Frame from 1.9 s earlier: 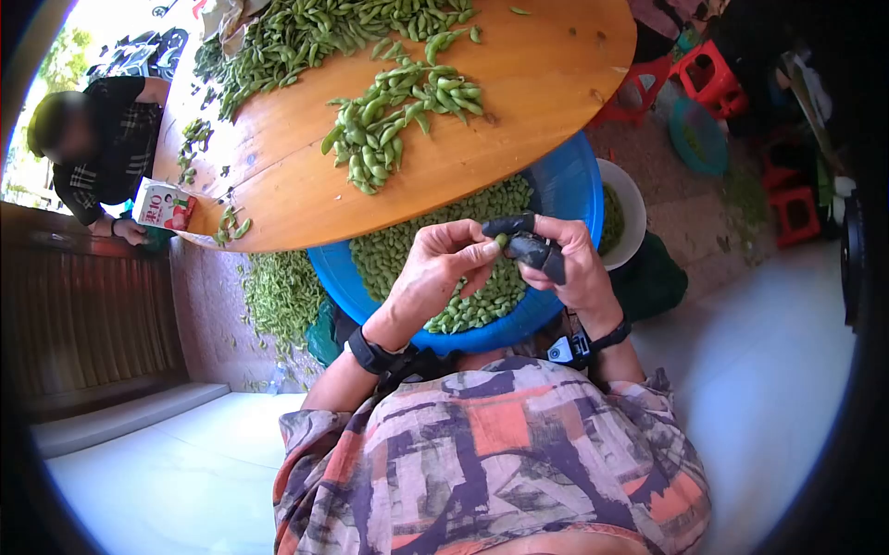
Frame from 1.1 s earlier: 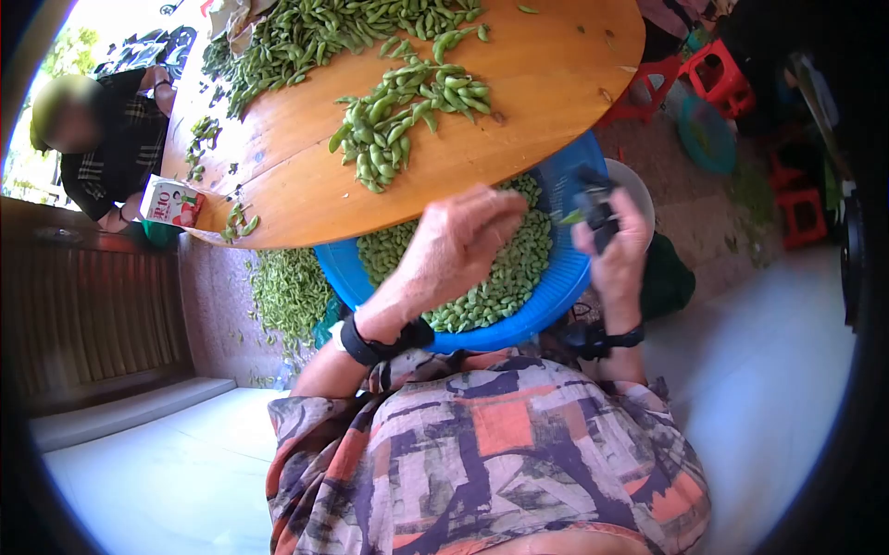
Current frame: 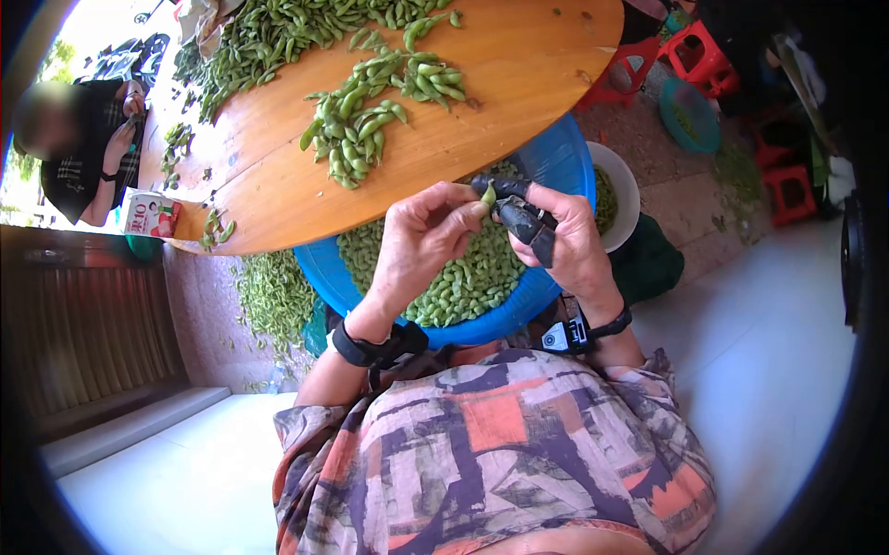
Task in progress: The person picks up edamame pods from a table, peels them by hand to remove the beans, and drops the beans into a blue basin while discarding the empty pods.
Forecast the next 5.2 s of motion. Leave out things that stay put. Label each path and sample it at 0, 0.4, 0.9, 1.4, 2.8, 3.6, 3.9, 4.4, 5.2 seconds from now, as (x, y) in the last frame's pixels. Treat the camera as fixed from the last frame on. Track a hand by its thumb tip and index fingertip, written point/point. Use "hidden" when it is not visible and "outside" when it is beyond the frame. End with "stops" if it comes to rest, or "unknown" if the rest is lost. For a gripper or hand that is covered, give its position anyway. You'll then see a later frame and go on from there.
green edamame pod: (488, 198) (484, 226) (484, 227) (478, 228) (482, 231) (583, 168) hidden hidden hidden
left hand: (481, 209)/(482, 207) (470, 215)/(479, 228) (488, 238)/(475, 253) (481, 233)/(484, 252) (474, 241)/(486, 229) (479, 267)/(492, 261) (362, 114)/(363, 102) (421, 119)/(421, 112) (476, 214)/(474, 223)
right hand: (516, 214)/(497, 216) (515, 223)/(494, 228) (505, 235)/(490, 232) (498, 245)/(492, 231) (512, 232)/(493, 227) (609, 180)/(597, 178) (652, 200)/(648, 164) (576, 187)/(556, 155) (511, 226)/(495, 233)

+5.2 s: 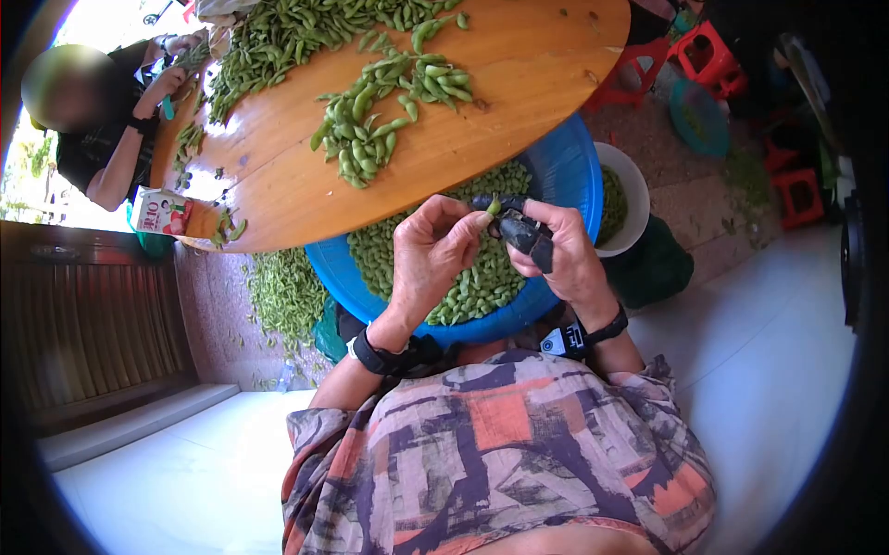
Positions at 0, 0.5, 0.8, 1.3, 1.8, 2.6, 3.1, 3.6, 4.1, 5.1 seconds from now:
green edamame pod: (493, 210) (494, 228) (489, 225) (486, 233) (482, 224) (475, 220) (475, 227) hidden hidden hidden
green edamame pod: hidden hidden hidden hidden hidden hidden hidden hidden (497, 193) (489, 220)
left hand: (483, 214)/(481, 223) (473, 221)/(485, 231) (496, 237)/(481, 222) (487, 238)/(484, 241) (474, 226)/(496, 211) (472, 227)/(482, 228) (469, 257)/(468, 251) (378, 136)/(382, 120) (482, 216)/(483, 203) (490, 235)/(476, 228)
right hand: (517, 226)/(501, 233) (520, 224)/(505, 240) (514, 249)/(504, 242) (519, 253)/(507, 244) (503, 251)/(502, 233) (496, 230)/(487, 220) (499, 239)/(488, 229) (646, 197)/(644, 164) (526, 205)/(506, 180) (518, 239)/(504, 244)

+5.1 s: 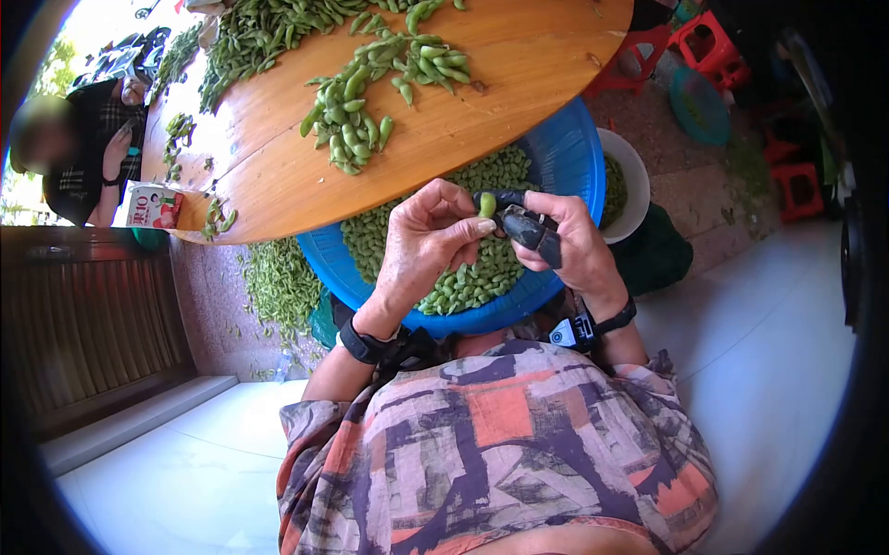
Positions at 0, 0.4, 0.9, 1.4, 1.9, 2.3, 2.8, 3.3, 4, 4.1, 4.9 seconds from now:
green edamame pod: (488, 207) (488, 211) (485, 212) (479, 206) (469, 220) (489, 195) hidden hidden hidden hidden hidden
green edamame pod: (385, 130) (385, 130) (385, 130) (385, 130) (385, 130) (385, 130) (433, 158) (484, 191) (485, 209) (489, 213) hidden
left hand: (489, 223)/(474, 216) (492, 226)/(469, 202) (494, 223)/(489, 205) (466, 194)/(484, 185) (465, 204)/(482, 209) (458, 199)/(479, 192) (376, 134)/(376, 120) (481, 203)/(479, 196) (485, 217)/(479, 220) (485, 218)/(480, 220) (491, 230)/(492, 229)
right hand: (518, 227)/(503, 232) (511, 219)/(498, 229) (509, 228)/(501, 227) (510, 218)/(509, 187) (491, 235)/(471, 202) (519, 207)/(508, 182) (643, 184)/(640, 156) (508, 211)/(490, 181) (515, 232)/(497, 227) (518, 230)/(499, 226) (506, 215)/(499, 189)

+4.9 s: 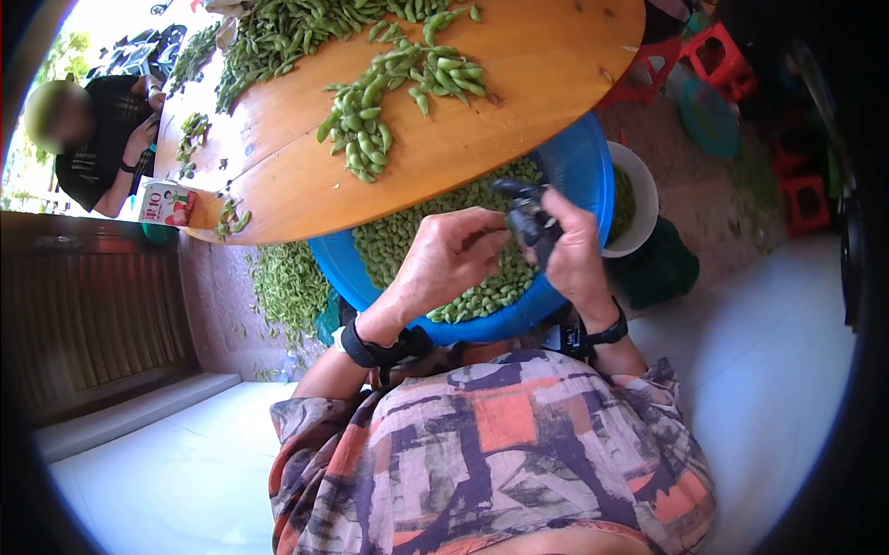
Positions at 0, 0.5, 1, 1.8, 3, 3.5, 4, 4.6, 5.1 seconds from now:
green edamame pod: hidden hidden (504, 190) (507, 221) (495, 222) hidden hidden hidden hidden
green edamame pod: hidden hidden hidden hidden hidden hidden (417, 107) (488, 151) (493, 220)
left hand: (502, 241)/(502, 240) (407, 100)/(428, 90) (492, 198)/(496, 203) (503, 237)/(493, 233) (485, 234)/(500, 231) (385, 134)/(378, 123) (407, 121)/(400, 111) (487, 174)/(476, 175) (474, 221)/(478, 198)
right hand: (516, 227)/(510, 201) (654, 191)/(652, 164) (536, 201)/(509, 198) (529, 229)/(513, 230) (525, 227)/(510, 219) (647, 194)/(647, 163) (567, 187)/(552, 153) (520, 170)/(495, 171) (527, 210)/(512, 225)

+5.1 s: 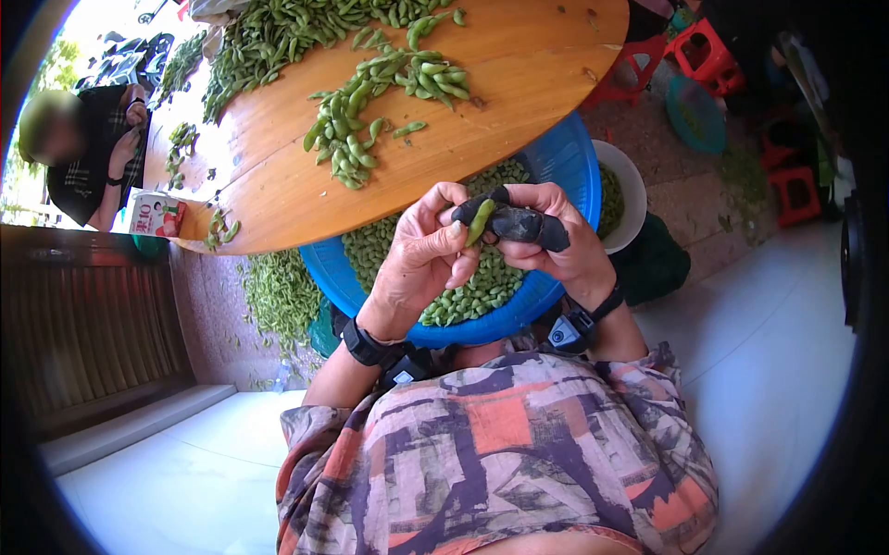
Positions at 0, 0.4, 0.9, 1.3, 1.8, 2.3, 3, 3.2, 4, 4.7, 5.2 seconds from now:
left hand: (460, 224)/(464, 201) (489, 228)/(478, 218) (487, 233)/(484, 228) (472, 218)/(490, 210) (469, 217)/(477, 209) (482, 222)/(498, 211) (368, 122)/(363, 113) (375, 114)/(368, 104) (478, 245)/(473, 206) (482, 245)/(483, 206) (344, 154)/(359, 137)
right hand: (513, 211)/(498, 227) (507, 237)/(507, 231) (517, 246)/(509, 239) (498, 258)/(494, 238) (500, 249)/(491, 220) (525, 219)/(505, 224) (628, 186)/(621, 149) (582, 181)/(567, 151) (519, 229)/(496, 229) (504, 209)/(492, 197) (621, 174)/(623, 154)

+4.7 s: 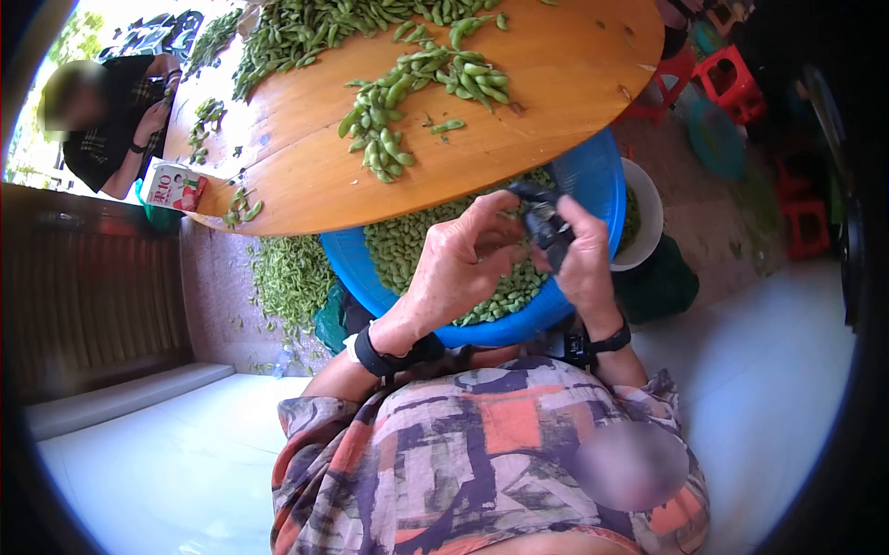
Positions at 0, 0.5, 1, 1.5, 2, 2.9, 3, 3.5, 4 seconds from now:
green edamame pod: hidden hidden (524, 202) (528, 232) (515, 256) (508, 229) (504, 228) (510, 216) (526, 234)
left hand: (510, 248)/(515, 210) (382, 145)/(399, 129) (519, 221)/(507, 217) (523, 246)/(520, 217) (521, 241)/(512, 238) (500, 236)/(505, 222) (490, 237)/(498, 216) (500, 219)/(510, 206) (521, 246)/(520, 248)
right hand: (537, 216)/(524, 203) (646, 193)/(650, 174) (569, 214)/(526, 219) (552, 240)/(538, 249) (539, 271)/(533, 257) (531, 257)/(526, 240) (525, 258)/(521, 240) (548, 220)/(537, 223) (537, 240)/(531, 220)

